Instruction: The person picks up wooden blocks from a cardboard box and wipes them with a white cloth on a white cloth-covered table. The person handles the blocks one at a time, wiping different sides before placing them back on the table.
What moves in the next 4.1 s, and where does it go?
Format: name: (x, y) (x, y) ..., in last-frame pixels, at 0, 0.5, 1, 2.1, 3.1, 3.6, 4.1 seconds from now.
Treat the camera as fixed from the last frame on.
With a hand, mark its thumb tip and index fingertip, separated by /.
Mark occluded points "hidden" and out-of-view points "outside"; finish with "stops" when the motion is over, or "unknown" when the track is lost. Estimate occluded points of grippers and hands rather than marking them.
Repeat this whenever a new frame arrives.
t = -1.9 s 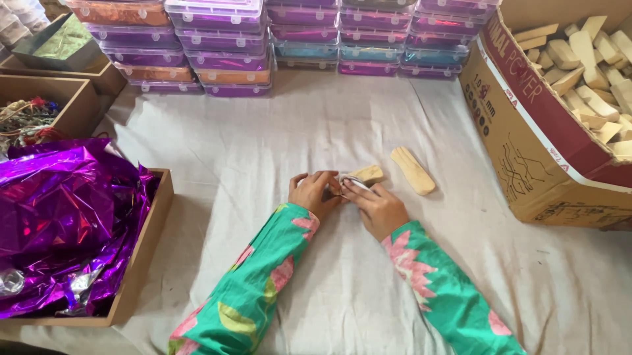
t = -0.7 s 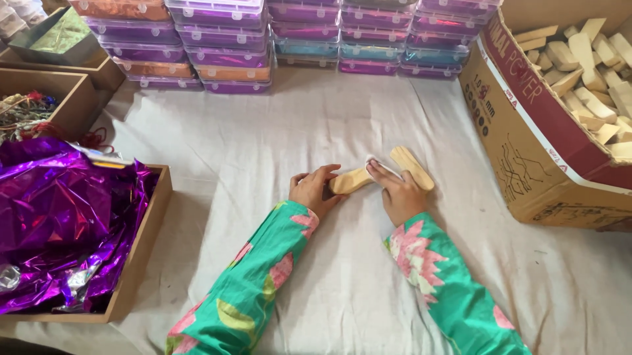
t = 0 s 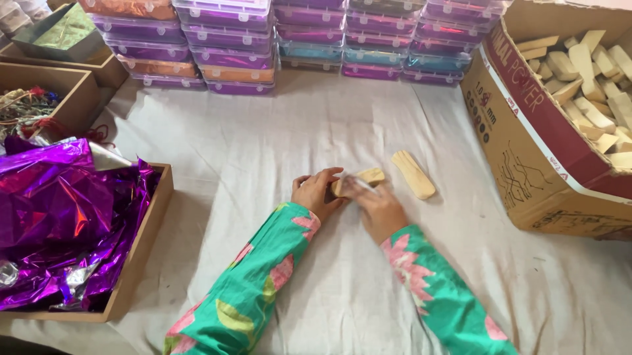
white wiping cloth: (355, 183) (368, 179) (376, 172) (377, 167) (354, 188) (357, 184) (470, 160)
left hand: (344, 201)/(339, 170) (346, 201)/(340, 171) (346, 198)/(337, 174) (344, 196)/(328, 156) (344, 204)/(339, 164) (335, 197)/(346, 177) (341, 196)/(341, 170)
right hand: (366, 208)/(346, 189) (374, 202)/(358, 181) (385, 198)/(366, 174) (385, 194)/(371, 168) (356, 208)/(338, 191) (362, 210)/(348, 187) (454, 179)/(456, 158)

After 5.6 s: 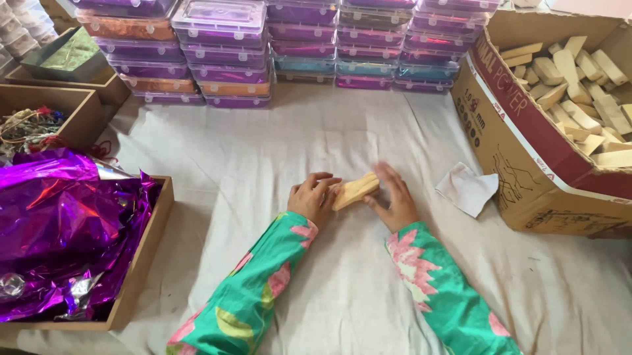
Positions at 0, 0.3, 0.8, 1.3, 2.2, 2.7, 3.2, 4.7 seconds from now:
purple foil sheet: (61, 217) (61, 217) (61, 217) (61, 217) (61, 217) (77, 212) (29, 242) (65, 267)
left hand: (336, 192)/(339, 183) (342, 203)/(334, 177) (337, 202)/(336, 180) (335, 199)/(330, 171) (306, 341)/(328, 292) (69, 200)/(68, 169) (72, 302)/(81, 281) (89, 236)/(71, 202)
right hand: (367, 196)/(377, 167) (365, 200)/(371, 174) (372, 199)/(375, 175) (372, 199)/(377, 176) (373, 192)/(379, 173) (375, 195)/(382, 175) (376, 193)/(386, 170) (149, 281)/(135, 278)

